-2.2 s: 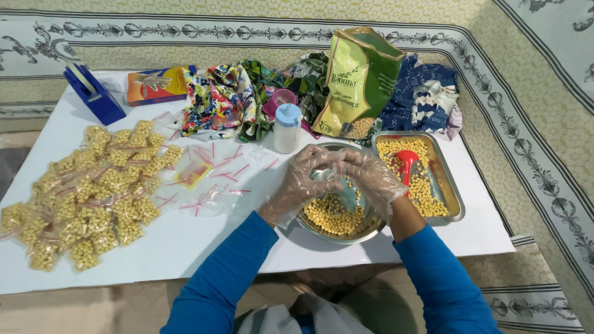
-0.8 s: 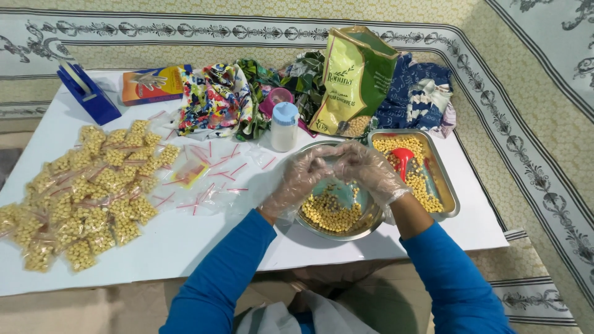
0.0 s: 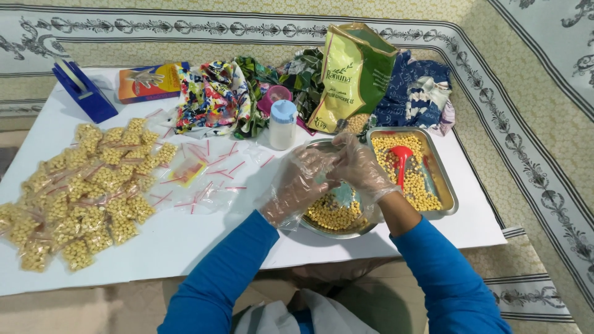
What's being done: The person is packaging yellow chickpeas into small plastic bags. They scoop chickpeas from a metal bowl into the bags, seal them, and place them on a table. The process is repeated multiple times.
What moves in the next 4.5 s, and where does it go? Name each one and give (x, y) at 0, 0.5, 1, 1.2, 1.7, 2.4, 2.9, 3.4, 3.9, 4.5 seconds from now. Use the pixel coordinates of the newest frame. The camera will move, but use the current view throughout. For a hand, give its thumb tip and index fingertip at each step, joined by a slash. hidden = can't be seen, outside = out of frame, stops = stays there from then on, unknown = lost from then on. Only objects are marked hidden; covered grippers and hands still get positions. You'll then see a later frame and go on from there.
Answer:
small clear zip bag: (325, 167) (313, 160) (317, 162) (318, 161) (318, 163) (322, 169) (321, 170) (323, 164) (319, 167) (325, 161)
left hand: (332, 177)/(324, 155) (334, 161)/(323, 141) (339, 165)/(329, 142) (338, 167)/(330, 144) (338, 175)/(334, 153) (340, 178)/(333, 161) (336, 174)/(330, 157) (346, 174)/(340, 147) (339, 173)/(335, 154) (342, 172)/(344, 146)
right hand: (330, 176)/(329, 144) (339, 161)/(337, 154) (325, 225)/(313, 207) (330, 210)/(328, 183) (334, 219)/(329, 199) (340, 164)/(331, 160) (332, 160)/(324, 149) (336, 196)/(334, 174) (325, 214)/(326, 192) (346, 194)/(340, 187)

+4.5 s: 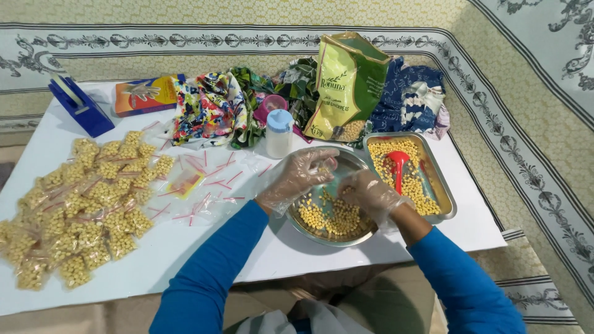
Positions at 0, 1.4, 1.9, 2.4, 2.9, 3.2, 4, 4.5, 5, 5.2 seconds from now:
small clear zip bag: (321, 169) (319, 174) (315, 174) (327, 169) (326, 162) (326, 160) (333, 173) (266, 184) (142, 214) (114, 200)
left hand: (338, 179)/(339, 153) (320, 158)/(332, 150) (332, 181)/(328, 160) (334, 168)/(329, 150) (334, 172)/(329, 141) (337, 169)/(331, 152) (330, 159)/(331, 159) (261, 172)/(263, 173) (115, 216)/(127, 215) (53, 220)/(60, 220)
right hand: (343, 201)/(337, 193) (339, 229)/(331, 200) (345, 194)/(339, 190) (324, 162)/(321, 152) (334, 158)/(332, 154) (342, 160)/(337, 154) (334, 166)/(334, 161) (270, 183)/(269, 177) (150, 198)/(154, 199) (116, 183)/(121, 186)

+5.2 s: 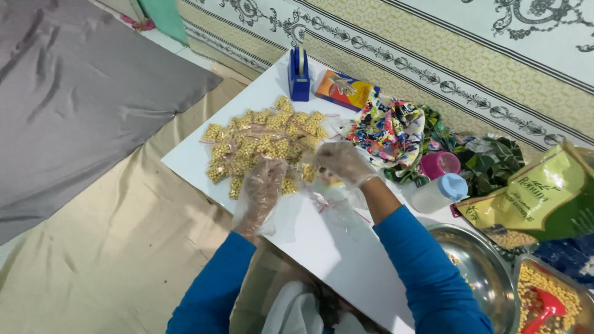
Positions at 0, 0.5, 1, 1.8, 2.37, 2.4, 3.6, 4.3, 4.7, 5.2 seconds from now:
small clear zip bag: hidden hidden hidden (371, 178) (384, 180) (386, 182) (464, 221) (517, 281) (525, 280) (511, 275)
left hand: (285, 170)/(285, 170) (283, 140)/(281, 123) (327, 161)/(326, 148) (363, 180)/(366, 175) (386, 172)/(379, 168) (387, 173)/(379, 167) (471, 231)/(469, 196) (521, 283)/(530, 261) (517, 278)/(536, 265) (495, 281)/(504, 268)
right hand: (317, 161)/(315, 164) (283, 132)/(287, 127) (353, 142)/(353, 134) (374, 177)/(374, 177) (398, 175)/(399, 169) (400, 176)/(399, 169) (467, 221)/(470, 218) (523, 278)/(521, 276) (537, 274)/(522, 268) (519, 275)/(511, 268)

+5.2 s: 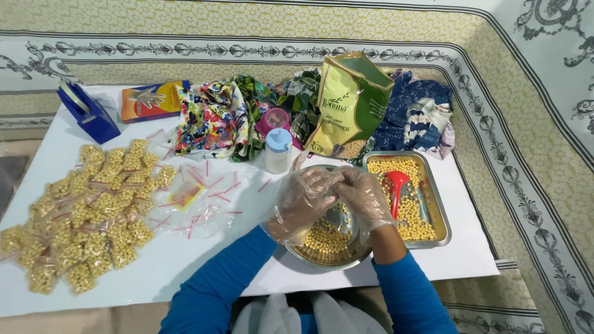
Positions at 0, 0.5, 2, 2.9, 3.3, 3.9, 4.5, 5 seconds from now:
small clear zip bag: (331, 189) (311, 179) (320, 188) (323, 189) (323, 192) (330, 196) (317, 188) (317, 197)
left hand: (331, 199)/(328, 186) (321, 177)/(315, 157) (326, 189)/(328, 174) (339, 195)/(326, 168) (332, 196)/(330, 171) (341, 208)/(334, 179) (319, 182)/(323, 168) (334, 202)/(331, 183)
right hand: (330, 189)/(325, 186) (330, 206)/(327, 194) (339, 208)/(332, 206) (325, 184)/(323, 178) (325, 190)/(331, 180) (334, 188)/(333, 178) (309, 235)/(310, 211) (330, 249)/(336, 212)

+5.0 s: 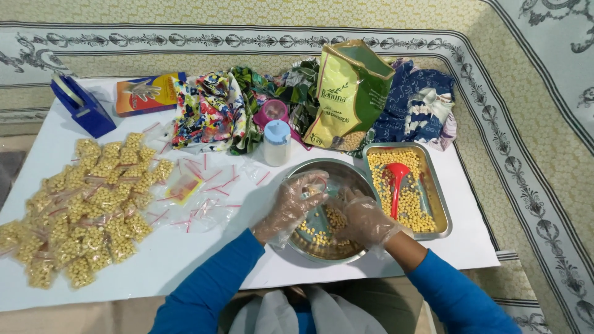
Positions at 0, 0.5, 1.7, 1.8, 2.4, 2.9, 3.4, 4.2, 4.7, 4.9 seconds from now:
small clear zip bag: (315, 189) (315, 190) (322, 188) (322, 188) (311, 181) (310, 184) (313, 185) (326, 187) (326, 180) (327, 176)
left hand: (333, 195)/(329, 176) (333, 196)/(329, 180) (338, 190)/(332, 178) (335, 189)/(329, 175) (325, 180)/(319, 172) (324, 182)/(318, 171) (327, 184)/(321, 170) (341, 190)/(337, 183) (333, 193)/(322, 158) (334, 187)/(325, 163)
right hand: (329, 243)/(335, 204) (340, 219)/(339, 212) (323, 186)/(320, 176) (329, 186)/(324, 175) (326, 188)/(326, 179) (327, 234)/(331, 221) (330, 234)/(329, 228) (329, 185)/(324, 176) (336, 182)/(331, 178) (337, 180)/(334, 173)

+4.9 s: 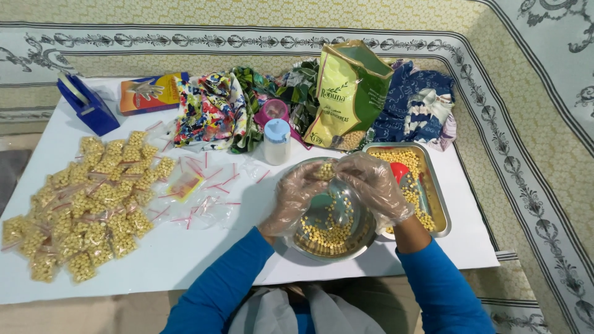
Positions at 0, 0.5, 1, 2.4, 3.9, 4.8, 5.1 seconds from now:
small clear zip bag: (325, 172) (325, 177) (320, 183) (89, 224) hidden hidden hidden
left hand: (333, 183)/(323, 160) (333, 183)/(325, 165) (322, 180)/(316, 170) (48, 243)/(53, 244) (79, 210)/(55, 194) (252, 171)/(249, 162) (244, 173)/(246, 169)
right hand: (334, 176)/(331, 169) (335, 176)/(332, 171) (322, 183)/(320, 176) (102, 209)/(103, 208) (117, 175)/(97, 163) (252, 177)/(249, 168) (255, 174)/(256, 169)

